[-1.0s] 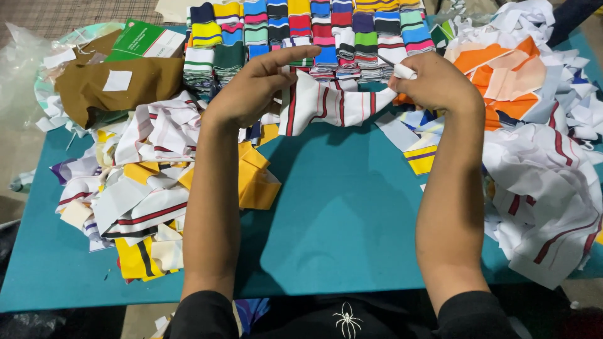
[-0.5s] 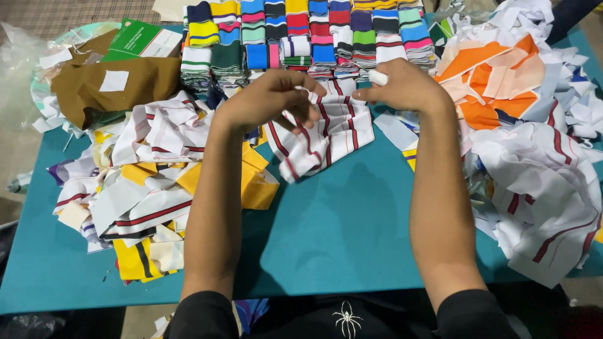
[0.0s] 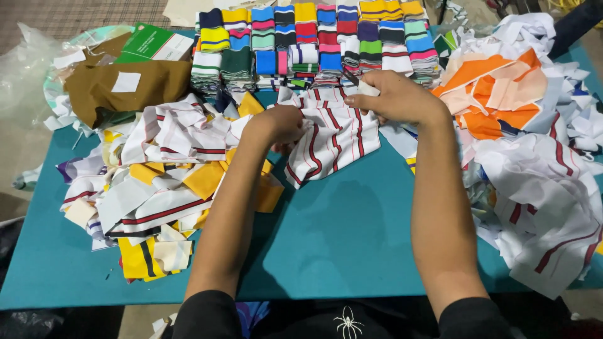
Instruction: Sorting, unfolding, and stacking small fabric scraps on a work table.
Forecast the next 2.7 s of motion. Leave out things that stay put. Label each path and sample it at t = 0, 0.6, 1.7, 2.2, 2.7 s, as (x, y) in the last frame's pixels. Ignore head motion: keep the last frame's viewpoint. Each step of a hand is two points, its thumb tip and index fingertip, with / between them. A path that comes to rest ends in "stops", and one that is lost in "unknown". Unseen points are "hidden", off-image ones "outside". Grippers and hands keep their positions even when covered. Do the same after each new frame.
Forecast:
white fabric scrap with red stripes: (330, 135) (322, 105) (334, 104) (318, 73) (329, 115)
small thread snips with dark blades: (360, 85) (358, 80) (348, 55) (418, 37) (402, 106)
left hand: (301, 136)/(298, 141) (321, 68)/(308, 29) (322, 59)/(336, 46) (249, 26)/(261, 16) (293, 103)/(273, 120)
right hand: (348, 103)/(364, 110) (336, 113)/(336, 89) (325, 101)/(328, 57) (413, 66)/(400, 53) (390, 125)/(396, 109)

